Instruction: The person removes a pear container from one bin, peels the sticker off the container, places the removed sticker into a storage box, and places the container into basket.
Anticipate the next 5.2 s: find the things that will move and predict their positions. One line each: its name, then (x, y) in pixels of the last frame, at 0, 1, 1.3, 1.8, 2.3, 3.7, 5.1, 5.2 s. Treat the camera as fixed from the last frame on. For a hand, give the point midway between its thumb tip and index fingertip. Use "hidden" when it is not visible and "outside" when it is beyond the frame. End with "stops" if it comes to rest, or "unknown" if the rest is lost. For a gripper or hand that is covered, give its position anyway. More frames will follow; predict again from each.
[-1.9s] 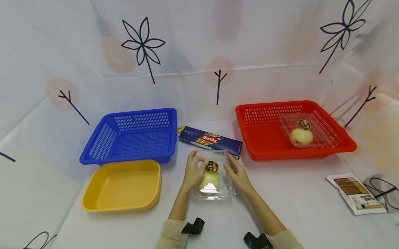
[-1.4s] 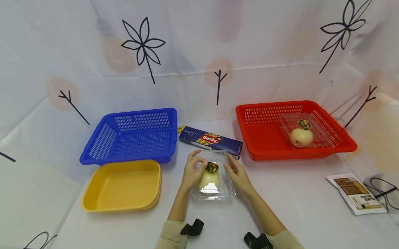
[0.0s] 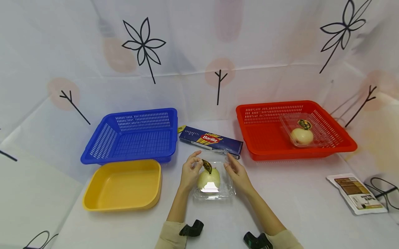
round dark sticker: (207, 166) (161, 172) (136, 182) (122, 182) stops
left hand: (209, 163) (160, 173) (137, 182) (123, 183) (121, 184) (183, 169) (206, 178) (204, 177)
right hand: (232, 160) (232, 159) (232, 159) (233, 159) (232, 159) (232, 160) (233, 169) (233, 169)

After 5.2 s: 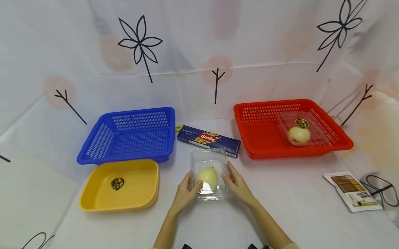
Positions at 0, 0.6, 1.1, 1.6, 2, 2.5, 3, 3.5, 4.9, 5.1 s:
clear plastic container with pear: (210, 175) (194, 168) (175, 153) (153, 138) (143, 130) (141, 133) (141, 138) stops
left hand: (202, 176) (182, 165) (161, 149) (138, 134) (129, 126) (131, 130) (133, 137) (132, 138) (139, 136) (142, 137)
right hand: (231, 168) (216, 161) (198, 145) (174, 134) (163, 129) (157, 133) (155, 140) (153, 142) (158, 139) (156, 139)

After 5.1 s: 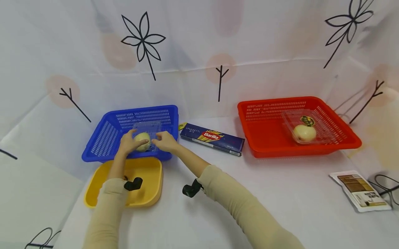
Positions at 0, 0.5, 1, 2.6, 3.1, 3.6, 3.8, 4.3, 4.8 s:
clear plastic container with pear: (145, 137) (144, 137) (143, 137) (119, 140) stops
clear plastic container with pear: (307, 127) (307, 127) (307, 127) (307, 127) (307, 127) (307, 127) (305, 127) (291, 127) (284, 127)
left hand: (145, 135) (160, 128) (172, 128) (148, 130) (178, 123) (216, 119) (227, 118) (262, 123) (281, 125)
right hand: (159, 137) (169, 135) (199, 141) (315, 124) (339, 120) (333, 122) (332, 123) (318, 126) (309, 129)

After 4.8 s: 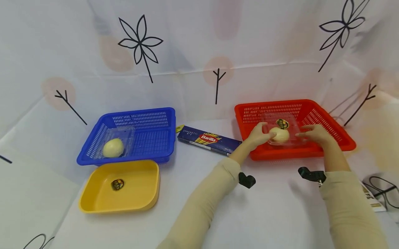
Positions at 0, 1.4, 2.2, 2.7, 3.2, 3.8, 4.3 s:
clear plastic container with pear: (281, 129) (279, 122) (284, 120) (276, 124) (258, 136) (239, 144) (221, 154)
left hand: (278, 128) (276, 129) (277, 124) (266, 129) (247, 142) (226, 153) (209, 165)
right hand: (305, 131) (306, 124) (314, 121) (306, 126) (286, 136) (265, 147) (246, 158)

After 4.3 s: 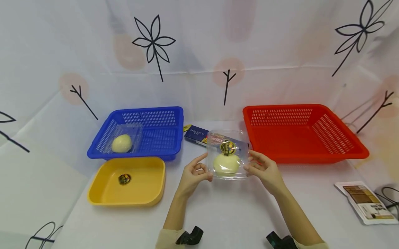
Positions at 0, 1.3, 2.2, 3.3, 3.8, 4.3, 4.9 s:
clear plastic container with pear: (228, 155) (215, 171) stops
round dark sticker: (228, 147) (228, 147) (214, 164) stops
left hand: (215, 165) (206, 171) (208, 162) stops
right hand: (253, 160) (238, 175) (226, 158) (220, 161) stops

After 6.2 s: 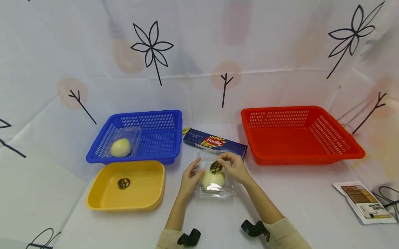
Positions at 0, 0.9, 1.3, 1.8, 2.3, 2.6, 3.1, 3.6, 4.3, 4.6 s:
left hand: (207, 165) (207, 165) (208, 166) (209, 165) (218, 161) (219, 161) (221, 163) (220, 164) (217, 163) (217, 162)
right hand: (224, 162) (225, 162) (225, 160) (231, 161) (234, 165) stops

